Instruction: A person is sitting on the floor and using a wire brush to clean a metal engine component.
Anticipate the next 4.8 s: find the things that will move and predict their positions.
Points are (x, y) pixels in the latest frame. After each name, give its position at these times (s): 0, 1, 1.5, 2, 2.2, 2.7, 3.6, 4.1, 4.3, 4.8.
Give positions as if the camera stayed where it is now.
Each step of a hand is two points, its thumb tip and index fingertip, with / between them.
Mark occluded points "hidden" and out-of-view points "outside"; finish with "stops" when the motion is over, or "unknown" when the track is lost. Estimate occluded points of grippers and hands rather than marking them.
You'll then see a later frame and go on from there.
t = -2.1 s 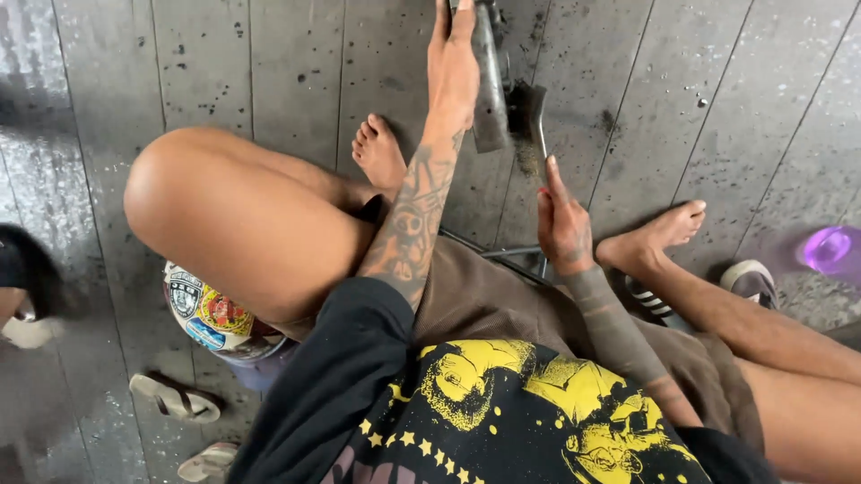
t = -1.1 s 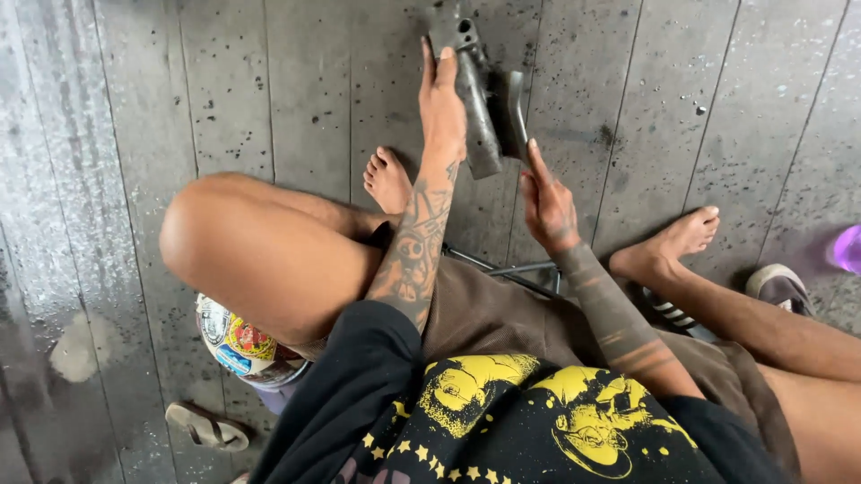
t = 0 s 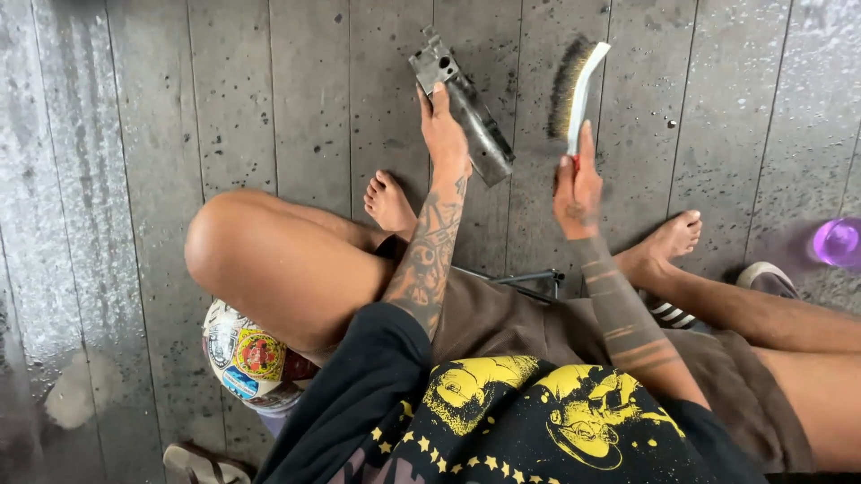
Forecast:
grey metal engine casing: (465, 110) (470, 122) (466, 132) (464, 129) (458, 124) (460, 113) (456, 120) (454, 112) (453, 120) (456, 121)
wire brush with red handle: (576, 116) (525, 135) (517, 142) (520, 136) (512, 140) (508, 132) (526, 140) (516, 143) (506, 140) (502, 134)
left hand: (435, 85)/(415, 87) (448, 89)/(422, 92) (436, 104)/(417, 107) (430, 103)/(410, 109) (424, 98)/(404, 107) (385, 170)/(377, 172) (423, 103)/(409, 110) (387, 177)/(377, 169) (422, 105)/(408, 112) (421, 103)/(405, 111)
right hand: (568, 157)/(591, 123) (534, 180)/(537, 145) (526, 186)/(529, 150) (529, 177)/(533, 144) (523, 182)/(526, 149) (521, 181)/(522, 145) (529, 179)/(530, 157) (518, 184)/(519, 161) (516, 184)/(516, 162) (512, 178)/(515, 155)

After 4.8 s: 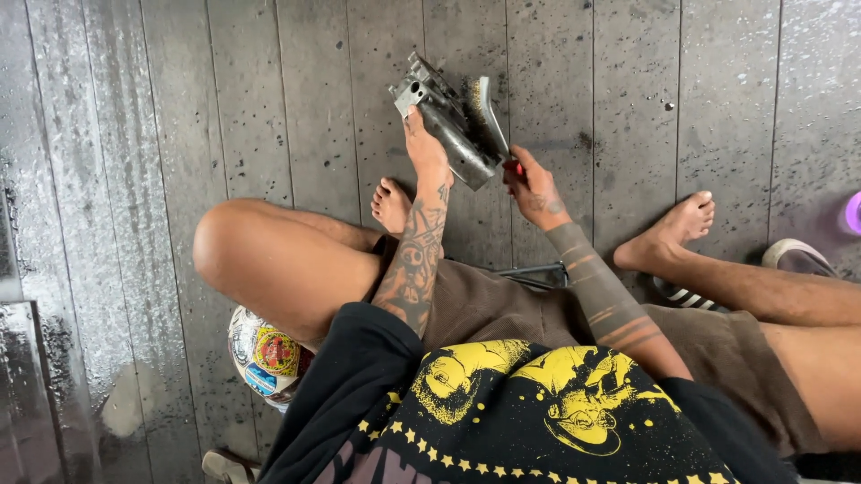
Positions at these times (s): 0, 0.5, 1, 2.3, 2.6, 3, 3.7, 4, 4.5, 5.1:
wire brush with red handle: (494, 130) (496, 128) (493, 127) (510, 130) (501, 129) (502, 132) (510, 128) (507, 118) (510, 132) (506, 128)
left hand: (411, 107)/(401, 119) (410, 109)/(405, 115) (405, 109)/(401, 117) (394, 174)/(385, 171) (387, 180)/(384, 189) (418, 106)/(403, 121) (426, 102)/(411, 114) stops

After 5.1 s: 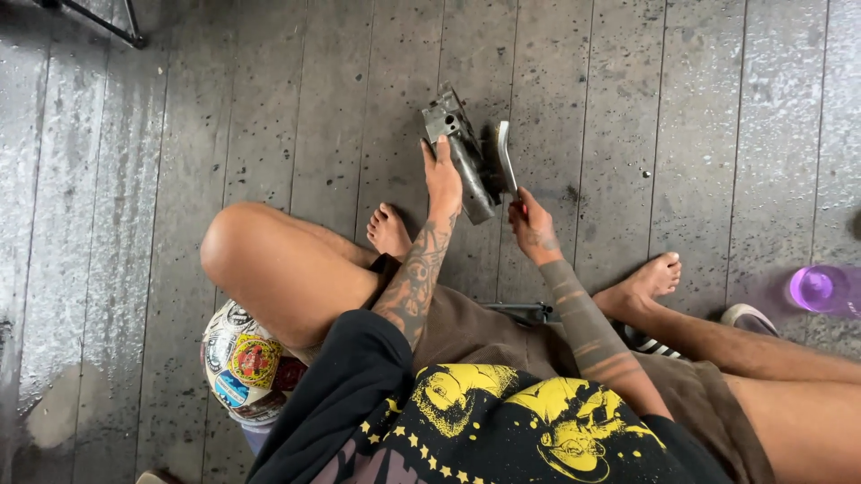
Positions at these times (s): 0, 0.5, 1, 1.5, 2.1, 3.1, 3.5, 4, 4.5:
wire brush with red handle: (506, 171) (510, 169) (506, 173) (502, 167) (495, 164) (497, 189) (517, 165) (511, 178) (504, 172)
right hand: (513, 206)/(516, 188) (511, 204)/(513, 185) (511, 210)/(515, 191) (502, 206)/(507, 188) (503, 202)/(510, 182) (512, 223)/(514, 201) (518, 199)/(519, 179) (527, 216)/(522, 186) (525, 203)/(523, 182)

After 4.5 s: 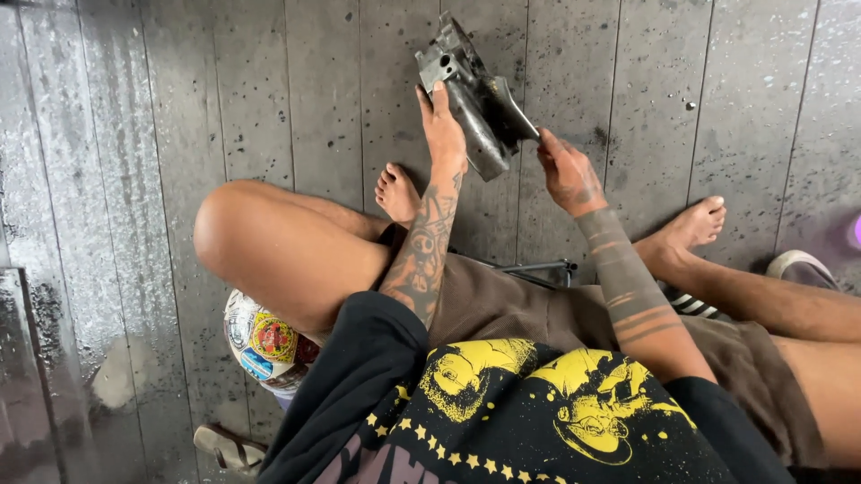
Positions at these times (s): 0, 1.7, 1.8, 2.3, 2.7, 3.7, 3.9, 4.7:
grey metal engine casing: (468, 98) (469, 102) (468, 97) (465, 101) (482, 113) (483, 122) (477, 119) (476, 118)
wire brush with red handle: (519, 120) (552, 171) (553, 156) (566, 156) (538, 167) (548, 160) (536, 163) (544, 159)
left hand: (435, 84)/(414, 86) (433, 83)/(406, 83) (436, 76)/(410, 76) (435, 67)/(411, 68) (467, 70)/(433, 63) (474, 73)/(444, 60) (459, 71)/(433, 61) (454, 72)/(427, 64)
right hand: (544, 155)/(542, 129) (595, 202)/(586, 184) (586, 197)/(568, 159) (625, 185)/(585, 156) (596, 190)/(554, 170) (608, 185)/(567, 162) (598, 191)/(559, 168) (581, 189)/(566, 156)

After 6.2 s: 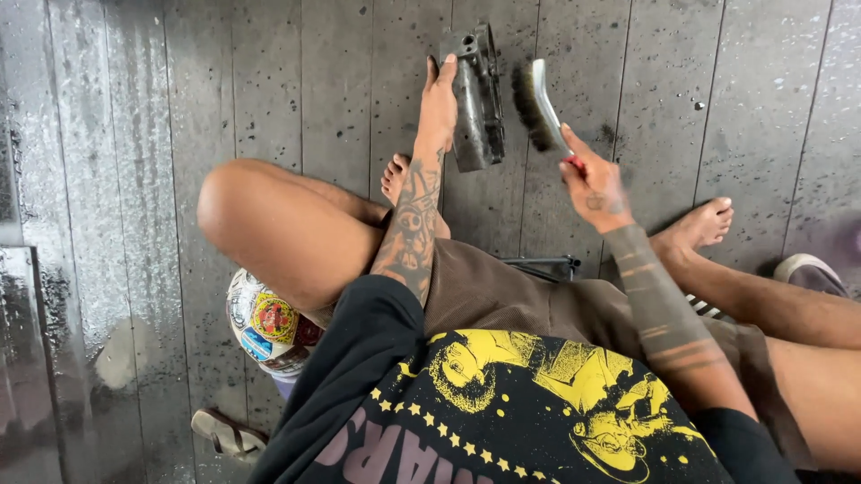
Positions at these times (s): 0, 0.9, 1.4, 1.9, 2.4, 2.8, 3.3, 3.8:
grey metal engine casing: (476, 98) (470, 102) (476, 91) (476, 84) (481, 78) (485, 85) stops
wire brush with red handle: (548, 124) (512, 94) (515, 92) (523, 94) (525, 65) (528, 72) (536, 70) (532, 53)
left hand: (451, 60)/(428, 61) (449, 71)/(436, 83) (456, 63)/(438, 76) (461, 58)/(435, 58) (466, 54)/(447, 50) (476, 63)/(459, 67) (484, 72)/(468, 79) (482, 87)/(470, 81)
right hand: (565, 171)/(563, 134) (519, 142)/(523, 107) (522, 137)/(524, 104) (530, 144)/(535, 108) (530, 120)/(536, 81) (528, 118)/(535, 82) (540, 112)/(545, 79) (528, 95)/(537, 60)

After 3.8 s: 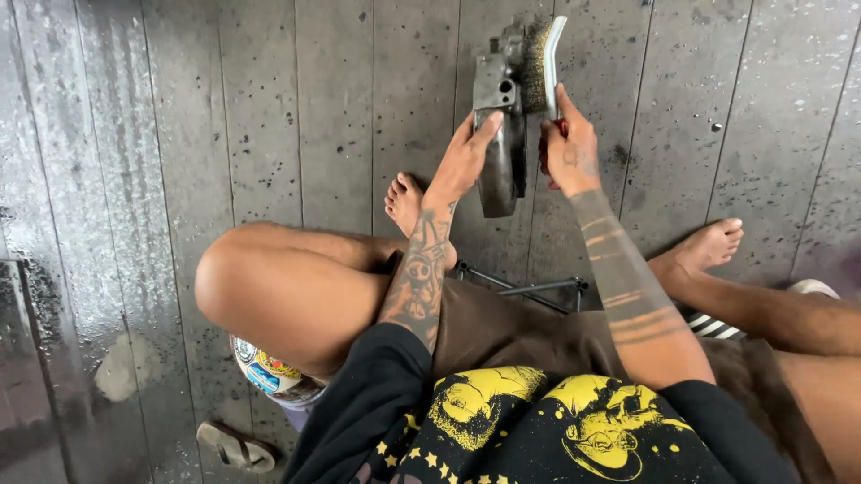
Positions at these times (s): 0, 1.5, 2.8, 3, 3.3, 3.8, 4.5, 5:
wire brush with red handle: (549, 91) (538, 112) (543, 85) (540, 155) (540, 85) (543, 97) (549, 102) (546, 113)
left hand: (497, 131)/(481, 115) (486, 146)/(487, 127) (490, 141)/(495, 122) (481, 146)/(490, 125) (488, 117)/(491, 116) (487, 123)/(490, 117) (497, 126)/(483, 115) (504, 144)/(491, 127)
right hand: (544, 135)/(554, 98) (540, 138)/(549, 107) (535, 127)/(553, 90) (542, 179)/(553, 145) (541, 127)/(555, 87) (545, 139)/(555, 98) (548, 143)/(558, 104) (546, 162)/(558, 118)

